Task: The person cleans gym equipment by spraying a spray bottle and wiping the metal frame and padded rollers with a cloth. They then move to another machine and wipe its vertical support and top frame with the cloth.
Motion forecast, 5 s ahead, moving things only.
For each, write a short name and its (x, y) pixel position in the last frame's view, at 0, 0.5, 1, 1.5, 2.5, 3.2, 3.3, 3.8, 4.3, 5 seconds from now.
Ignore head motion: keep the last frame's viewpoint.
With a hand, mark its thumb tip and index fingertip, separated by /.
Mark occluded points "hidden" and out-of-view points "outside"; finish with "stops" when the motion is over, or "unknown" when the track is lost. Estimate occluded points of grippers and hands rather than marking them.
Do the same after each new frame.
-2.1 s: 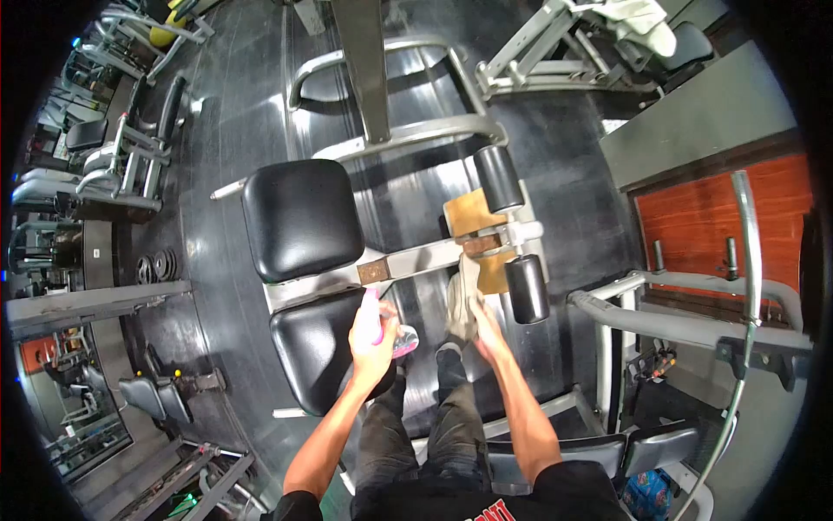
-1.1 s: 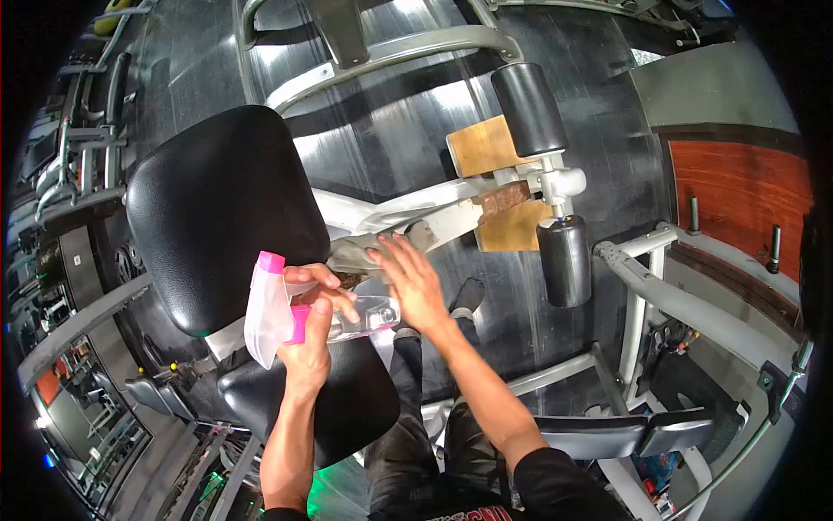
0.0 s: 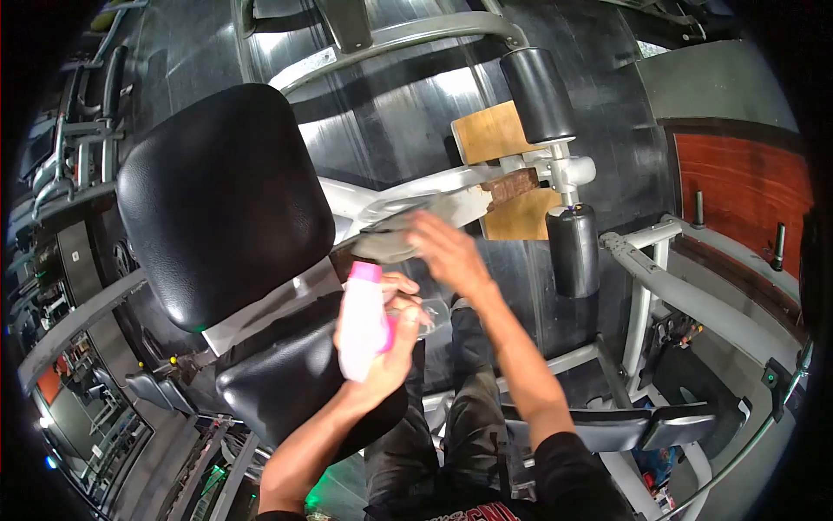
clear spray bottle with pink nozzle: (377, 324) (412, 316) (430, 336) (253, 268) (280, 230) (300, 231) (302, 228) (319, 235) (323, 234) (322, 229)
grey-beige cloth: (391, 238) (413, 229) (392, 227) (395, 229) (416, 223) (414, 232) (418, 216) (424, 221) (407, 219) (474, 185)
left hand: (419, 306)/(394, 276) (445, 306)/(429, 289) (465, 331)/(454, 311) (294, 222)/(272, 182) (310, 186)/(297, 148) (336, 204)/(332, 164) (334, 203)/(332, 167) (354, 211)/(349, 175) stops
right hand: (429, 246)/(408, 231) (453, 235)/(425, 215) (422, 237)/(402, 221) (406, 258)/(377, 235) (410, 250)/(399, 222) (411, 263)/(391, 242) (440, 231)/(429, 207) (434, 243)/(422, 221) (422, 254)/(405, 232) (466, 206)/(465, 182)

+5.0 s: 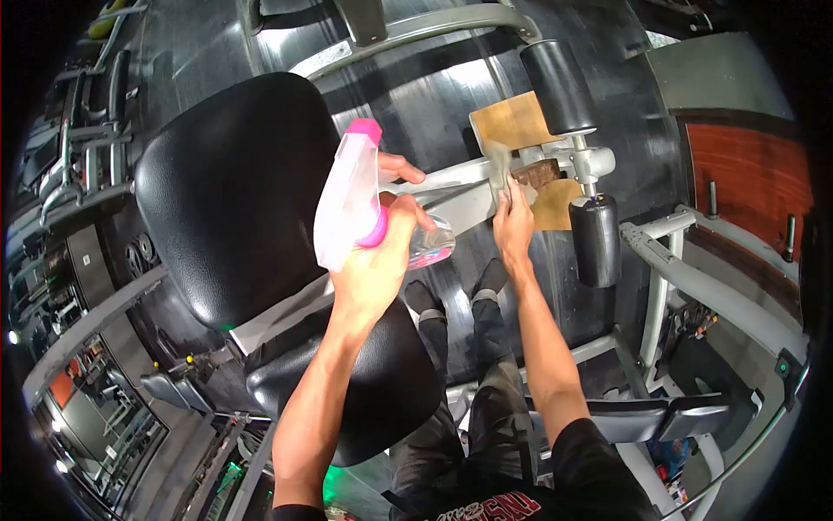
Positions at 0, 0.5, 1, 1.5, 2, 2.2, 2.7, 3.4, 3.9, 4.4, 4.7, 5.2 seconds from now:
clear spray bottle with pink nozzle: (371, 219) (329, 207) (324, 208) (291, 221) (273, 223) (264, 239) (274, 266) (275, 260) (267, 251) (266, 242) (265, 238) (279, 228)
grey-beige cloth: (502, 176) (501, 167) (467, 191) (434, 224) (426, 219) (479, 171) (481, 185) (495, 173) (496, 166) (420, 190) (400, 207) (396, 214)
left hand: (403, 199)/(399, 159) (360, 179)/(338, 138) (353, 175)/(334, 138) (330, 176)/(302, 136) (325, 195)/(315, 148) (315, 237)/(307, 172) (311, 255)/(319, 225) (311, 254)/(309, 217) (318, 247)/(319, 206) (319, 237)/(318, 195) (315, 235)/(315, 183) (324, 224)/(333, 179)
right hand: (495, 197)/(494, 173) (506, 180)/(507, 164) (479, 210)/(470, 186) (450, 237)/(432, 216) (443, 239)/(431, 214) (484, 189)/(487, 169) (487, 203)/(487, 182) (488, 186)/(492, 174) (491, 165)/(494, 162) (438, 188)/(448, 186) (395, 207)/(400, 198) (390, 212)/(395, 203)

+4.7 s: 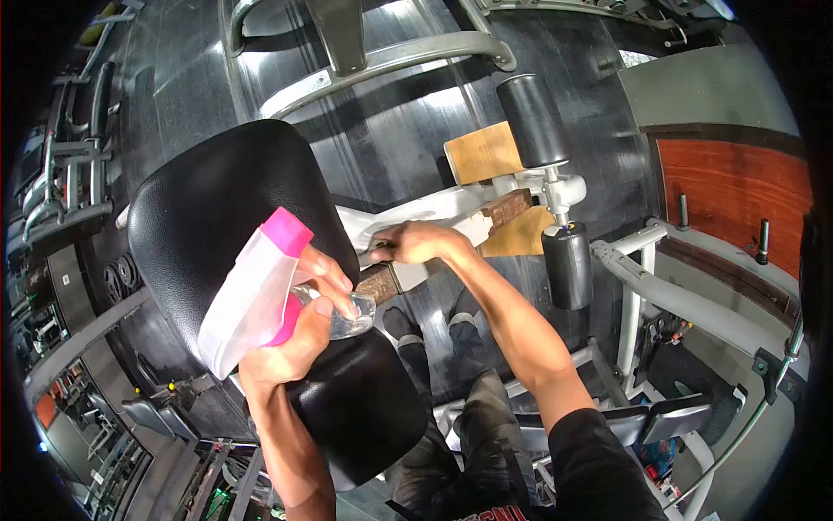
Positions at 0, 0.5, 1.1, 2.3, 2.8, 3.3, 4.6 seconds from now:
clear spray bottle with pink nozzle: (276, 306) (288, 297) (300, 286) (274, 299) (303, 362) (395, 306) (387, 293)
grey-beige cloth: (381, 246) (378, 254) hidden (398, 269) (417, 245) (476, 219) (476, 218)
left hand: (321, 301)/(319, 255) (330, 293)/(335, 251) (341, 290)/(340, 249) (323, 282)/(318, 228) (328, 332)/(304, 296) (427, 288)/(421, 259) (423, 274)/(423, 247)
right hand: (377, 248)/(381, 237) (373, 253)/(376, 242) (375, 249)/(384, 236) (417, 295)/(401, 274) (429, 272)/(428, 253) (472, 246)/(474, 229) (476, 224)/(488, 219)

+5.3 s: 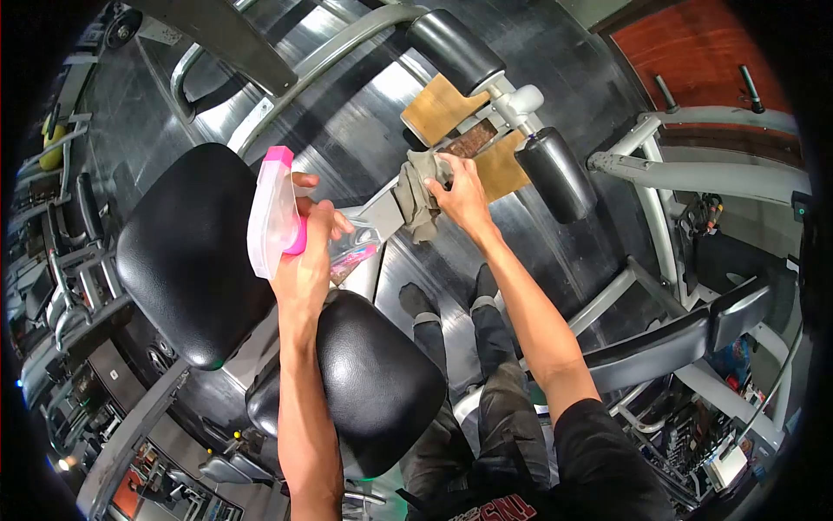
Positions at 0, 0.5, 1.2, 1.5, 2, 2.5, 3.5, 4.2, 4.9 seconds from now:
clear spray bottle with pink nozzle: (295, 231) (299, 229) (299, 229) (301, 228) (307, 230) (311, 230) (346, 241) (332, 253) (297, 242)
grey-beige cloth: (419, 193) (423, 181) (431, 170) (377, 208) (424, 172) (418, 175) (436, 202) (396, 246) (404, 236)
left hand: (324, 198)/(312, 173) (330, 198)/(319, 171) (328, 200)/(318, 172) (329, 200)/(319, 173) (334, 205)/(325, 175) (342, 204)/(331, 178) (378, 220)/(370, 186) (364, 226)/(348, 194) (326, 205)/(303, 180)
right hand: (428, 176)/(442, 156) (413, 186)/(434, 151) (438, 180)/(433, 156) (394, 238)/(378, 213) (430, 196)/(423, 174) (436, 199)/(419, 179) (444, 187)/(454, 181) (399, 233)/(409, 221) (407, 222)/(408, 213)

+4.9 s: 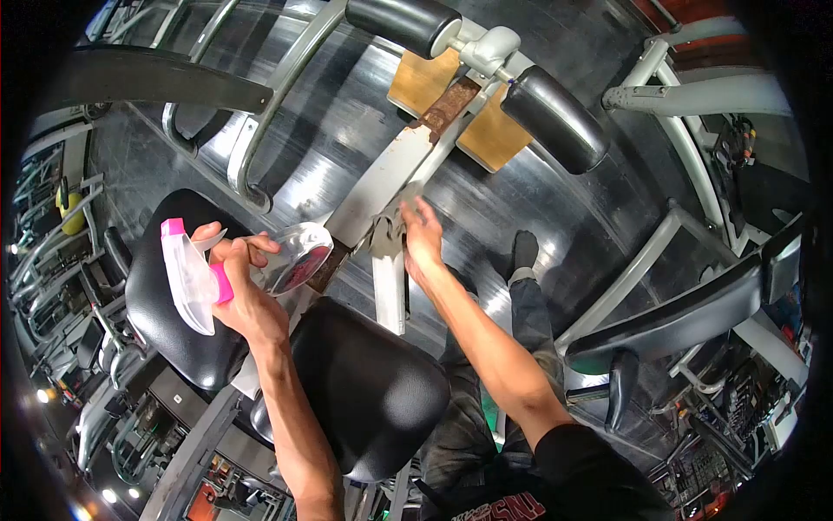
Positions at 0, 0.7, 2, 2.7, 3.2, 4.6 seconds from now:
clear spray bottle with pink nozzle: (221, 277) (230, 272) (261, 265) (253, 264) (254, 263) (233, 268)
grey-beige cloth: (393, 224) (373, 248) (432, 161) (376, 257) (423, 182) (422, 132)
left hand: (235, 237)/(218, 216) (245, 229)/(224, 212) (278, 230)/(261, 207) (271, 228)/(255, 207) (273, 226)/(259, 205) (247, 227)/(229, 207)
right hand: (391, 209)/(395, 199) (374, 228)/(390, 215) (429, 150)/(440, 142) (382, 230)/(378, 217) (416, 176)/(431, 160) (430, 163)/(415, 136)

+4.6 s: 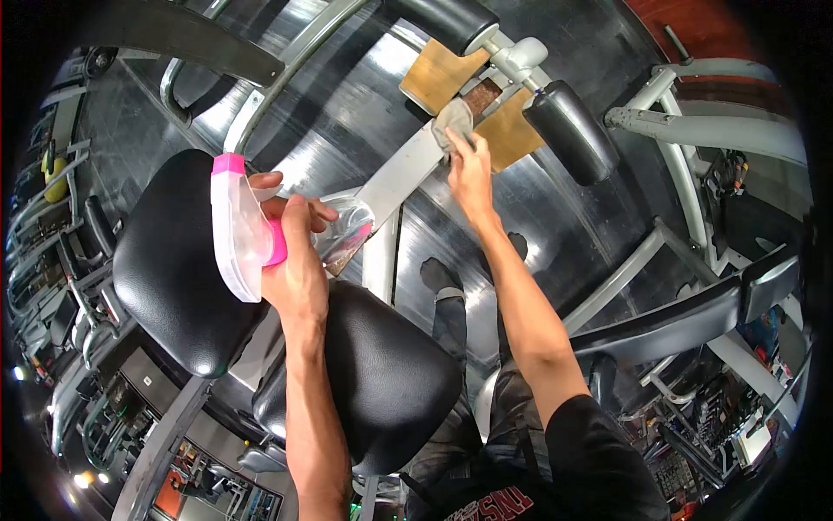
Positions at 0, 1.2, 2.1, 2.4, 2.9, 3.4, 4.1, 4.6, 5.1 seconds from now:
clear spray bottle with pink nozzle: (271, 238) (292, 222) (266, 235) (287, 222) (291, 217) (284, 219) (531, 211) (553, 197) (535, 187)
grey-beige cloth: (452, 126) (364, 172) (435, 122) (393, 189) (388, 169) (406, 243) (647, 233) (629, 219) (572, 81)
left hand: (295, 193)/(273, 168) (314, 191)/(296, 164) (293, 226)/(292, 190) (312, 219)/(310, 180) (315, 216)/(312, 179) (304, 203)/(301, 174) (567, 238)/(555, 193) (577, 199)/(571, 188) (554, 185)/(550, 181)
right hand: (455, 157)/(445, 129) (398, 207)/(371, 188) (451, 154)/(426, 131) (432, 202)/(386, 184) (434, 183)/(388, 167) (410, 242)/(387, 218) (674, 241)/(654, 218) (655, 214)/(636, 201) (559, 102)/(570, 79)

